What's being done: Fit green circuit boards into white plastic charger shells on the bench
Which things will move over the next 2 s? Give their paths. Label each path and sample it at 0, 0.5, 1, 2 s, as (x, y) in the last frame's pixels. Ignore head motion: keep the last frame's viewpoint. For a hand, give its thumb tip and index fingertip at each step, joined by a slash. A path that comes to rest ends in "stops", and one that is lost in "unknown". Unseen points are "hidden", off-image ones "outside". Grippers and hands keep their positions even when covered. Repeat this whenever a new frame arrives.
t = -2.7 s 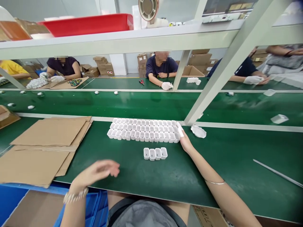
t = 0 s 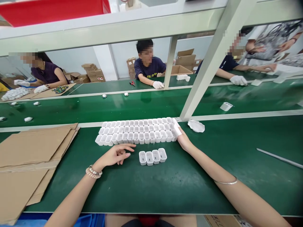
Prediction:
left hand: (128, 153)/(131, 151) (87, 127)/(96, 126) (91, 127)/(103, 126) (92, 133)/(109, 148)

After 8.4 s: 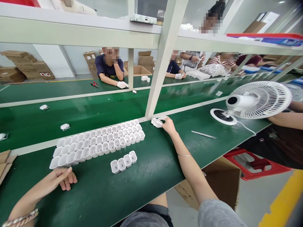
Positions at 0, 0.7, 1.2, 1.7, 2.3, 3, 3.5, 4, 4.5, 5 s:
white plastic charger shell: (115, 167) (115, 167) (115, 167) (115, 169) (112, 170) (103, 167) (102, 168) (101, 168) (98, 169) (95, 170)
green circuit board with white pad: (65, 127) (65, 127) (65, 127) (65, 127) (65, 127) (99, 158) (104, 166) (102, 166) (100, 165) (99, 165)
left hand: (75, 167)/(73, 182) (108, 179)/(108, 157) (120, 178)/(118, 163) (121, 177)/(119, 164) (121, 176)/(117, 164) (113, 168)/(112, 158) (111, 171)/(111, 157) (112, 172)/(112, 157) (112, 172)/(111, 158) (111, 172)/(108, 158)
right hand: (161, 123)/(159, 120) (160, 125)/(159, 122) (161, 125)/(160, 123) (114, 122)/(114, 116) (99, 127)/(100, 123) (113, 157)/(112, 143) (116, 170)/(109, 155) (116, 171)/(108, 156) (114, 169)/(111, 153) (111, 178)/(107, 164)

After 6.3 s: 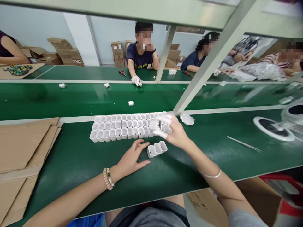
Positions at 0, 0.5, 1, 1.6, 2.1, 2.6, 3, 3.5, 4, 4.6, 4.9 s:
white plastic charger shell: (155, 125) (149, 101) (161, 104) stops
white plastic charger shell: (151, 151) (149, 153) (147, 156) (141, 154) (140, 155) (141, 157) (141, 155) (140, 155) (140, 155) (140, 152) (142, 153)
green circuit board with white pad: (131, 103) (131, 103) (125, 105) hidden (155, 152) (151, 157) (152, 155) (151, 155) (149, 154) (150, 150) (148, 152)
left hand: (149, 162)/(150, 144) (148, 163)/(148, 159) (151, 167)/(148, 157) (146, 160)/(143, 149) (140, 152)/(147, 152) (140, 150)/(145, 154) (139, 150)/(144, 152) (139, 149)/(144, 152) (140, 149)/(144, 152) (139, 146)/(143, 149) (138, 146)/(143, 149)
right hand: (156, 129)/(155, 118) (149, 107)/(149, 101) (138, 105)/(139, 101) (144, 119)/(143, 106) (154, 159)/(152, 143) (151, 167)/(152, 150) (150, 163)/(152, 149) (150, 161)/(151, 149) (149, 160)/(148, 148) (150, 166)/(153, 142) (149, 167)/(148, 153)

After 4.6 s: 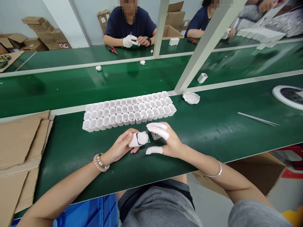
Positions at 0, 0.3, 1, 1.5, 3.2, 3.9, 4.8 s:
white plastic charger shell: (135, 140) (137, 141) (137, 146) (140, 148) (148, 81) (187, 69) (187, 69)
green circuit board with white pad: (143, 137) (142, 139) (140, 145) (140, 145) hidden hidden hidden
left hand: (134, 133)/(140, 136) (133, 133)/(140, 136) (135, 134)/(141, 139) (135, 135)/(142, 140) (139, 138)/(144, 142) (154, 142)/(148, 136) (151, 140)/(147, 128)
right hand: (147, 153)/(148, 128) (146, 153)/(143, 140) (143, 154)/(139, 146) (144, 151)/(139, 144) (146, 83)/(148, 79) (165, 112)/(159, 106) (156, 139)/(160, 130)

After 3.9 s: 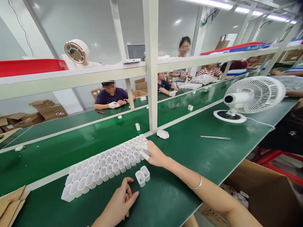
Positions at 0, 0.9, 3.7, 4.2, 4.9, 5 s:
white plastic charger shell: (140, 178) (139, 182) (132, 189) (131, 190) (129, 195) (130, 194)
white plastic charger shell: (145, 173) (145, 176) (134, 179) (134, 181) (128, 185) (129, 184)
left hand: (138, 190)/(134, 185) (137, 189)/(133, 175) (127, 192)/(128, 185) (126, 186)/(123, 177) (132, 192)/(128, 182) (132, 193)/(129, 182)
right hand: (140, 154)/(134, 150) (139, 185)/(143, 174) (134, 192)/(132, 180) (135, 198)/(135, 181) (134, 205)/(125, 176) (134, 205)/(125, 176)

